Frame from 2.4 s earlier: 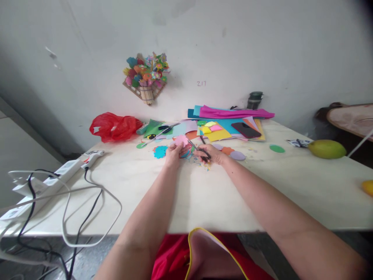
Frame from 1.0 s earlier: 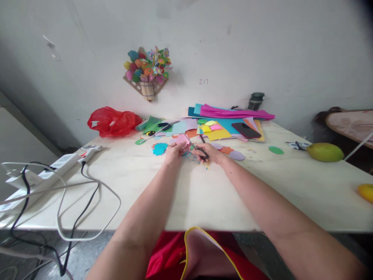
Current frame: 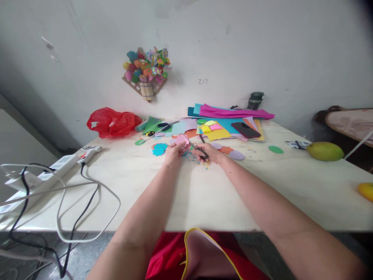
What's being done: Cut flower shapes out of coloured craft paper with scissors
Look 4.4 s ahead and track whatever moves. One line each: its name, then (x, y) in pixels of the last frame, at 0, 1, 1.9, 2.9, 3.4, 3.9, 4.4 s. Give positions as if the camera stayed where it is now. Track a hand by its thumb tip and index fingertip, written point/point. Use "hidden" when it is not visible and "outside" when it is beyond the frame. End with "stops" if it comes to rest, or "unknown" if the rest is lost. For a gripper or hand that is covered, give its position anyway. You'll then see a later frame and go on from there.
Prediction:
black-handled scissors: (198, 148) (199, 146) (199, 143) (202, 140) stops
pink paper flower: (182, 140) (182, 140) (185, 141) (188, 139) (191, 142) stops
left hand: (186, 142)/(183, 141) (186, 142)/(183, 141) (187, 144)/(185, 144) (189, 143)/(188, 143) (193, 146)/(190, 141) (192, 145)/(185, 134) (191, 143)/(191, 144)
right hand: (188, 153)/(196, 154) (190, 148)/(196, 151) (190, 149)/(196, 149) (193, 145)/(197, 144) (194, 141)/(200, 139) stops

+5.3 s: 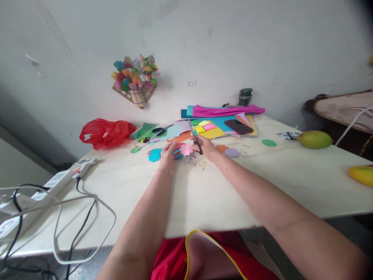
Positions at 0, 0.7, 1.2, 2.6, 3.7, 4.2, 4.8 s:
black-handled scissors: (196, 140) (194, 145) (194, 147) (194, 150) stops
pink paper flower: (186, 149) (180, 146) (180, 146) (178, 146) (175, 145) (177, 145) (177, 147)
left hand: (178, 140)/(177, 143) (184, 144)/(182, 147) (184, 145)/(181, 147) (182, 143)/(179, 144) (178, 144)/(176, 144) (182, 145)/(179, 145) (181, 147)/(179, 145)
right hand: (191, 148)/(191, 140) (185, 151)/(191, 148) (186, 149)/(191, 152) (185, 153)/(192, 154) (186, 154)/(194, 157) stops

